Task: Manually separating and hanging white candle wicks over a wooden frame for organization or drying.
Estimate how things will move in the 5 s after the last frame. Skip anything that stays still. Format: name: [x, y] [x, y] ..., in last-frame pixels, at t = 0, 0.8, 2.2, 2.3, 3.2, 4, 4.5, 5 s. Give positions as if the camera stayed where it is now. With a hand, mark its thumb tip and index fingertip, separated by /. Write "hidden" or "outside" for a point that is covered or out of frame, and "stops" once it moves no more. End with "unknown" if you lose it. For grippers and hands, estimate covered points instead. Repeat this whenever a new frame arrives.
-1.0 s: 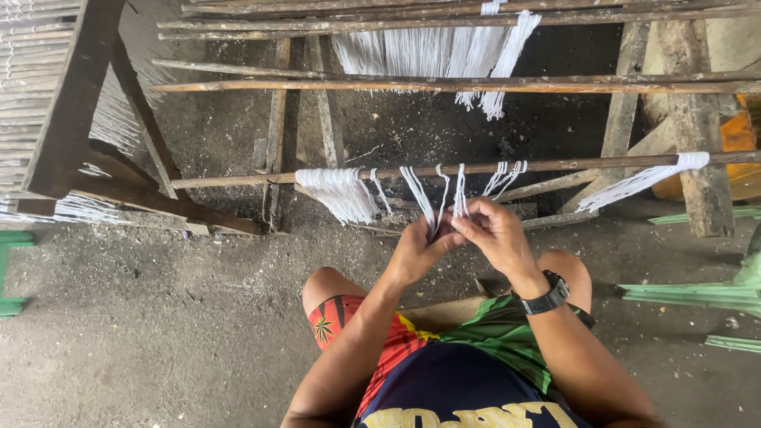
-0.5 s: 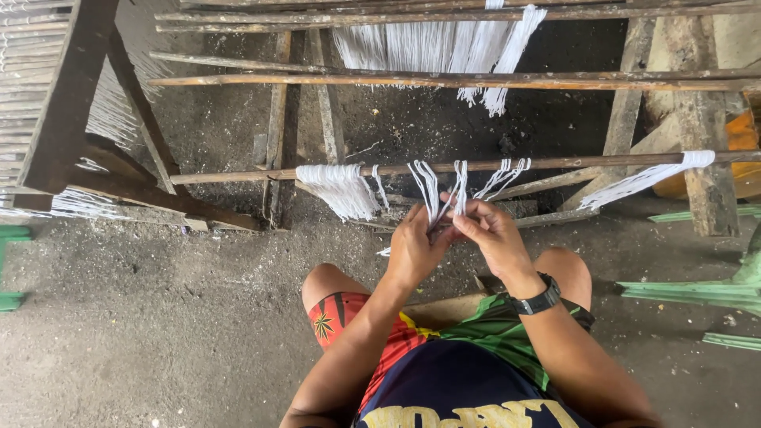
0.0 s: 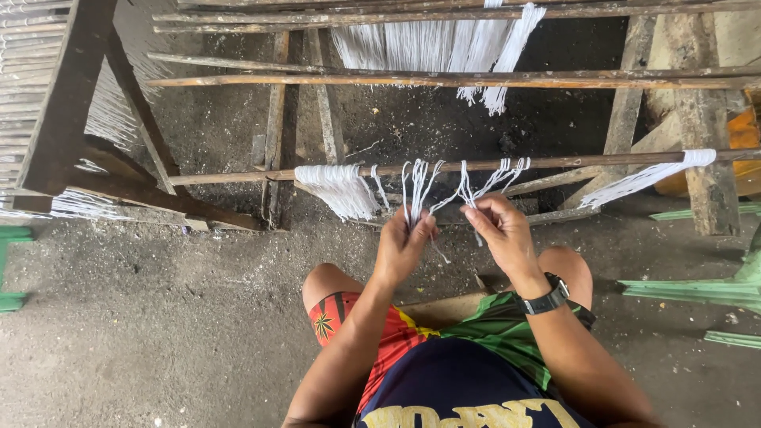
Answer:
bunch of white candle wicks: [416, 202] [409, 211] [403, 204] [402, 204] [404, 197] [401, 196] [401, 186] [401, 186]
thin bunch of white candle wicks: [467, 197] [469, 205] [464, 221] [464, 222] [449, 185] [441, 184] [502, 192] [490, 189]
left hand: [432, 219]/[431, 228] [435, 232]/[436, 228] [417, 230]/[412, 233] [416, 240]/[408, 238] [406, 217]/[408, 201] [398, 213]/[402, 201] [448, 194]/[442, 172] [388, 213]/[395, 200]
right hand: [467, 214]/[470, 213] [466, 219]/[460, 217] [459, 238]/[453, 234] [460, 238]/[455, 235] [419, 199]/[424, 190] [430, 186]/[427, 184] [496, 196]/[486, 202] [435, 278]/[434, 275]

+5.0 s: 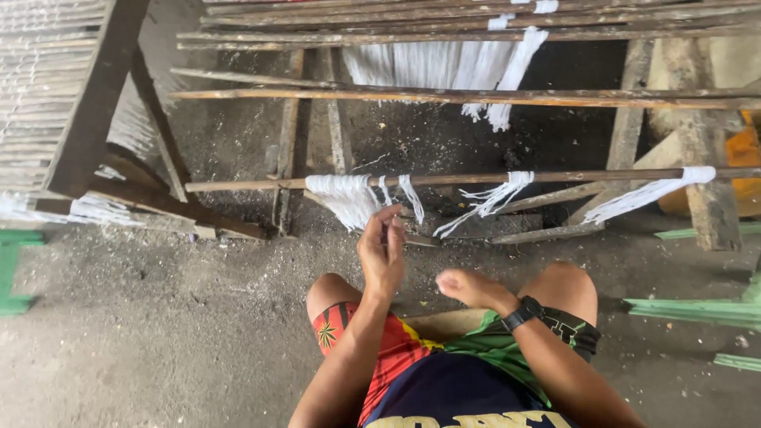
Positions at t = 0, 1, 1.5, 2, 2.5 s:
bunch of white candle wicks: [413, 200] [410, 226] [407, 226] stops
left hand: [393, 221]/[401, 209] [411, 221]/[414, 220] [406, 226]/[407, 226] [403, 230]/[404, 227] [422, 241]/[416, 244]
right hand: [438, 288]/[437, 285] [418, 232]/[421, 223] [425, 232]/[428, 224] [430, 224]/[428, 220] [409, 221]/[410, 213]

